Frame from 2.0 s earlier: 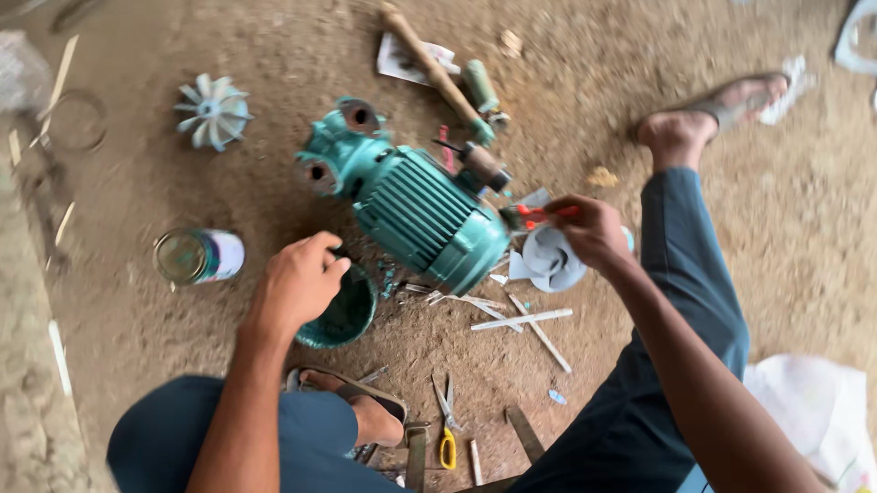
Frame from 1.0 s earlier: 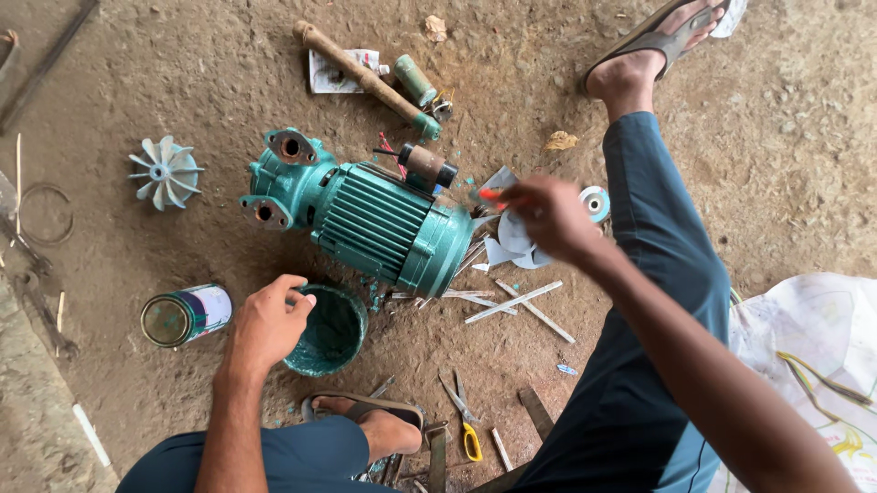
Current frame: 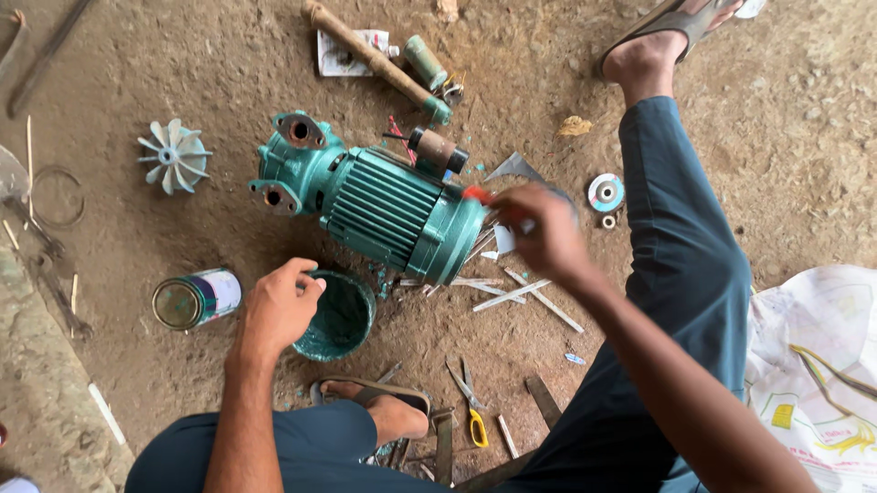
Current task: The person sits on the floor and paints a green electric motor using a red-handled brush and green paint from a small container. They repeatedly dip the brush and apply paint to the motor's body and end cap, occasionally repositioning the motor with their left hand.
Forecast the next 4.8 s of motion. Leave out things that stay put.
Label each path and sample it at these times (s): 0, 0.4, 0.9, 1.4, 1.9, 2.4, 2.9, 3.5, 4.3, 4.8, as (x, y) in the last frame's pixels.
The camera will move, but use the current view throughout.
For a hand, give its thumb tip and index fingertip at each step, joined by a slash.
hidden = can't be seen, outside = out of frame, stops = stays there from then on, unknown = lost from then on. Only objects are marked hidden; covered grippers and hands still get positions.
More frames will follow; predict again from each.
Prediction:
red-handled paintbrush: (480, 196) (480, 198) (472, 203) (468, 207) (478, 192) (495, 204) (493, 203) (507, 209) stops
right hand: (505, 224)/(490, 210) (505, 229)/(493, 220) (501, 226)/(488, 215) (507, 223)/(496, 213) (507, 217)/(498, 206) (530, 221)/(522, 208) (525, 224)/(516, 214) (534, 230)/(531, 216) stops

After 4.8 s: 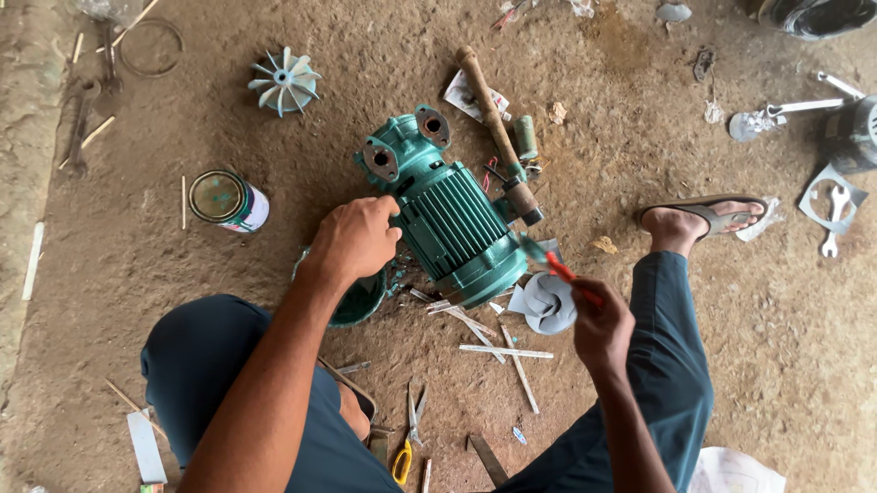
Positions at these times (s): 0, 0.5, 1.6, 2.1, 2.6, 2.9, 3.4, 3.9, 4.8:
red-handled paintbrush: (559, 267) (551, 280) (534, 281) (368, 283) (333, 307) (337, 307) (385, 299) (409, 301) (464, 315)
left hand: (396, 232)/(389, 212) (391, 224)/(383, 203) (392, 225)/(383, 204) (280, 214)/(270, 190) (160, 194)/(144, 167) (140, 203)/(124, 177) (173, 195)/(155, 161) (196, 194)/(164, 151) (217, 192)/(203, 169)
right hand: (575, 291)/(576, 281) (567, 303)/(567, 291) (554, 309)/(555, 295) (396, 312)/(380, 298) (350, 337)/(328, 322) (341, 338)/(340, 314) (390, 302)/(390, 295) (431, 309)/(429, 301) (475, 323)/(477, 310)

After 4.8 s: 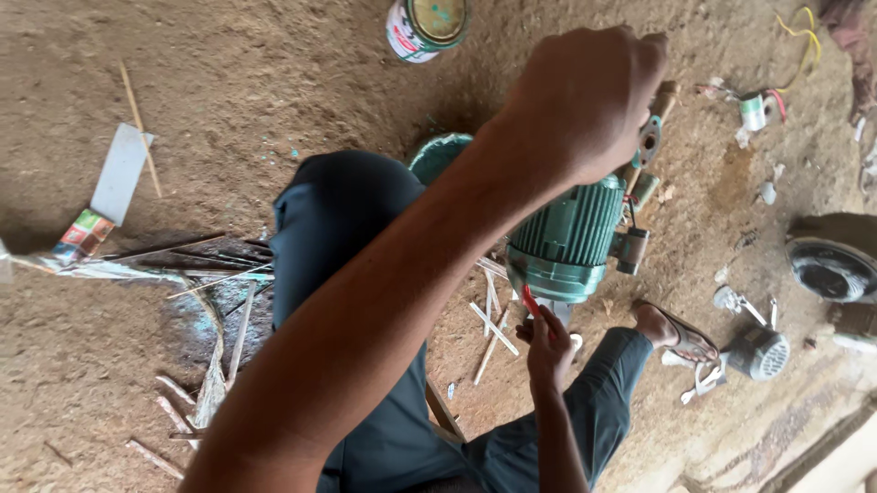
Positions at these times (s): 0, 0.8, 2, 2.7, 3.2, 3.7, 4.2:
red-handled paintbrush: (532, 303) (583, 302) (542, 288) (564, 295) (552, 296) (531, 324) (544, 292)
left hand: (611, 110)/(619, 76) (613, 108)/(614, 84) (580, 133)/(580, 115) (573, 124)/(575, 116) (575, 131)/(576, 119) (576, 135)/(575, 123) (585, 139)/(588, 116)
right hand: (541, 317)/(543, 306) (608, 327)/(603, 315) (556, 307)/(556, 295) (573, 316)/(573, 302) (553, 328)/(558, 308) (528, 348)/(537, 331) (555, 306)/(555, 298)

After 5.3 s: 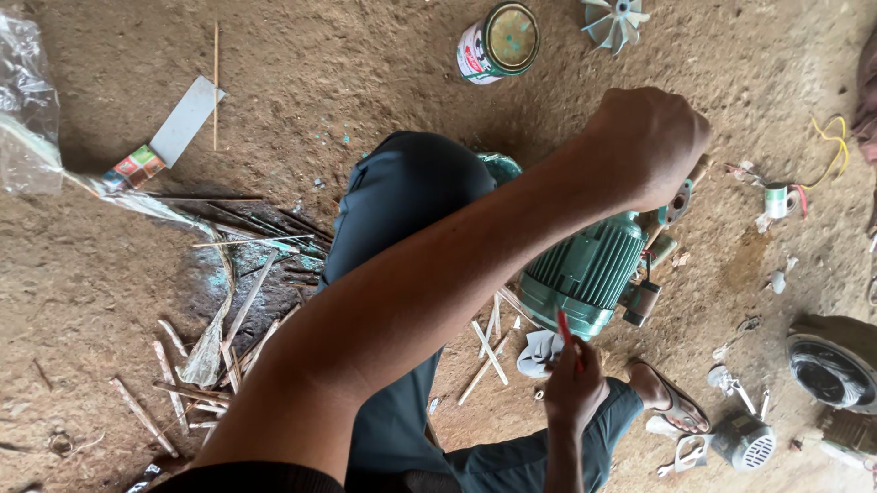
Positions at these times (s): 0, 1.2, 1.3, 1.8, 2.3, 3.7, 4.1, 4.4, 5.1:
red-handled paintbrush: (563, 326) (550, 321) (547, 330) (520, 332) (548, 320) (533, 321) (519, 324) (535, 325) (537, 340)
left hand: (650, 184)/(650, 152) (649, 175)/(657, 154) (643, 173)/(650, 158) (647, 179)/(652, 155) (648, 179)/(652, 154) (645, 182)/(644, 162) (643, 187)/(643, 163) (639, 190)/(646, 159) (623, 187)/(629, 171)
right hand: (573, 346)/(570, 336) (547, 345)/(553, 330) (543, 352)/(549, 337) (521, 349)/(524, 339) (552, 342)/(553, 330) (535, 340)/(538, 328) (525, 347)/(526, 336) (538, 345)/(541, 332) (544, 364)/(545, 351)

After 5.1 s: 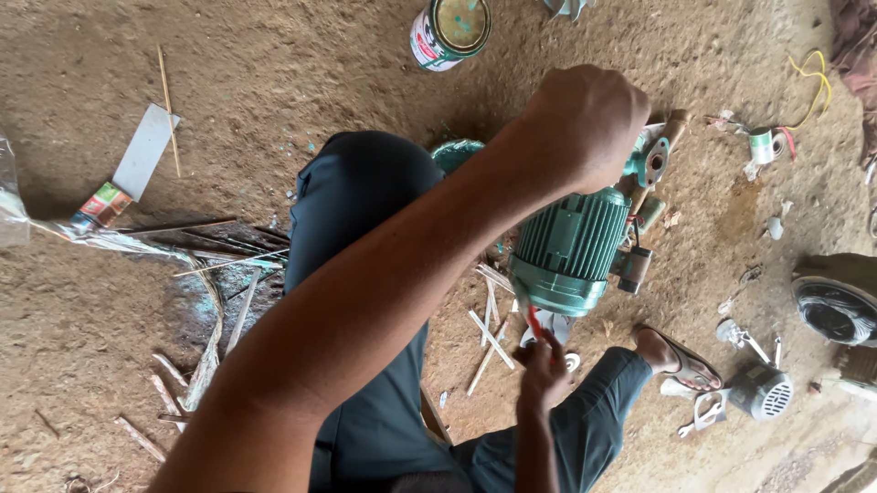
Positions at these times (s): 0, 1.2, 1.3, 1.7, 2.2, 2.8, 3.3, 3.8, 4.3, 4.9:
red-handled paintbrush: (533, 319) (553, 342) (537, 336) (644, 358) (551, 360) (556, 375) (575, 365) (542, 373) (540, 351) (563, 372)
left hand: (586, 152)/(590, 134) (576, 165)/(572, 156) (578, 167)/(575, 151) (580, 166)/(568, 142) (543, 220)/(543, 194) (515, 281)/(517, 266) (505, 279)/(506, 261) (505, 282)/(505, 263) (496, 285)/(496, 266) (495, 289)/(494, 270)
right hand: (543, 342)/(543, 329) (580, 365)/(574, 354) (564, 354)/(557, 344) (657, 382)/(654, 369) (547, 381)/(549, 368) (549, 392)/(551, 379) (557, 375)/(566, 364) (514, 395)/(536, 377) (538, 365)/(532, 351) (555, 386)/(554, 376)

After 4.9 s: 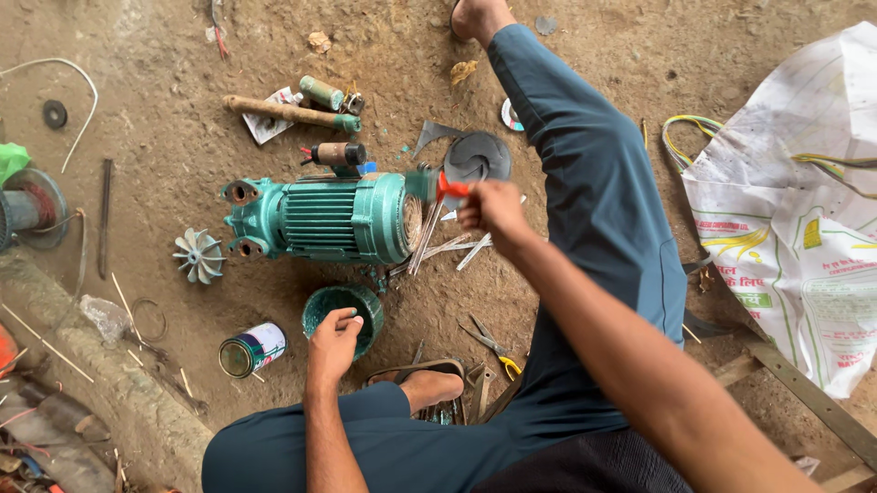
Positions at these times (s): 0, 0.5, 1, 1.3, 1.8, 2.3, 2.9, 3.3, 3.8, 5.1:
red-handled paintbrush: (451, 188) (443, 225) (440, 217) (444, 222) (442, 215) (445, 209) (449, 203) (451, 191) (452, 186) (452, 179)
right hand: (473, 190)/(460, 195) (475, 228)/(463, 228) (470, 220)/(458, 219) (476, 224)/(464, 221) (472, 219)/(460, 216) (474, 216)/(461, 215) (477, 209)/(465, 210) (478, 197)/(467, 199) (478, 187)/(468, 192) (477, 182)/(464, 181)

